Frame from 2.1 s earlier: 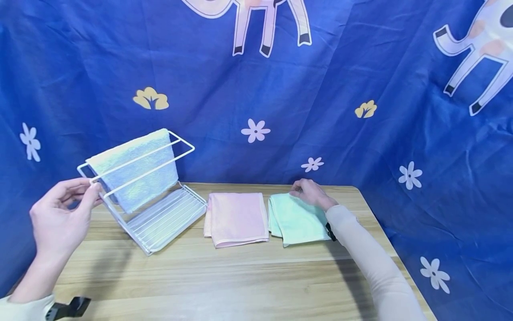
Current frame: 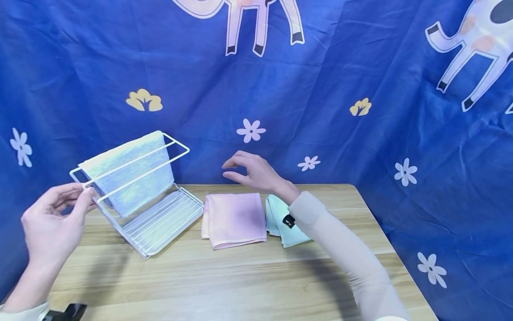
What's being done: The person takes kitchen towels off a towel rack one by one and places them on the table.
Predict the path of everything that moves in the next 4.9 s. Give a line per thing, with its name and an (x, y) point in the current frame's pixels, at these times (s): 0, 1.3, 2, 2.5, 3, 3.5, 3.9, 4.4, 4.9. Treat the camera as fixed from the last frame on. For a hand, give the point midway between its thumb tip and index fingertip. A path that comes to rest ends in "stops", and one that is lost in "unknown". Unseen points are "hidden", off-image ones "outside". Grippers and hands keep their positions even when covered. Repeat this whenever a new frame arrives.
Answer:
right hand: (210, 173) (131, 155) (110, 153) (105, 152) (104, 150) (105, 151) (106, 151) (106, 146) (109, 143)

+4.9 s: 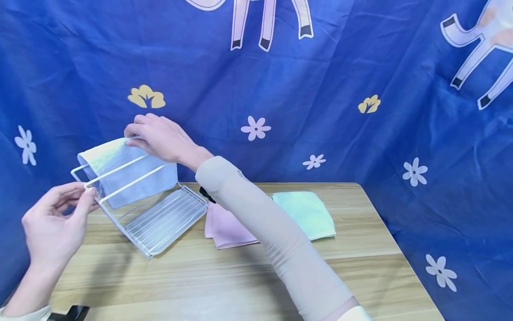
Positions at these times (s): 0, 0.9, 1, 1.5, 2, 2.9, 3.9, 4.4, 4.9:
light blue towel: (132, 168) (128, 161) (129, 161) (133, 153) (146, 138) (176, 137) (263, 166) (295, 179) (318, 191)
right hand: (110, 142) (115, 134) (119, 134) (137, 125) (156, 115) (191, 110) (263, 139) (299, 158) (324, 174)

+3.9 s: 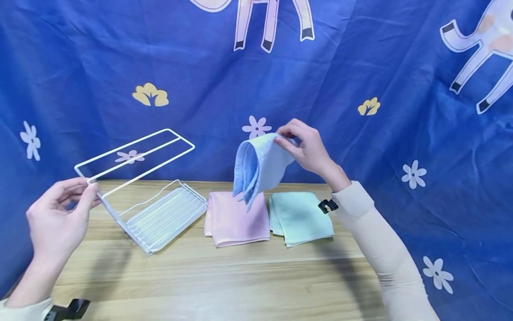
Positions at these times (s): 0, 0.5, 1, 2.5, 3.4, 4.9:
light blue towel: (263, 164) (294, 178) (317, 190) (376, 225) (369, 234) (352, 217)
right hand: (263, 138) (299, 158) (322, 174) (383, 211) (370, 215) (335, 194)

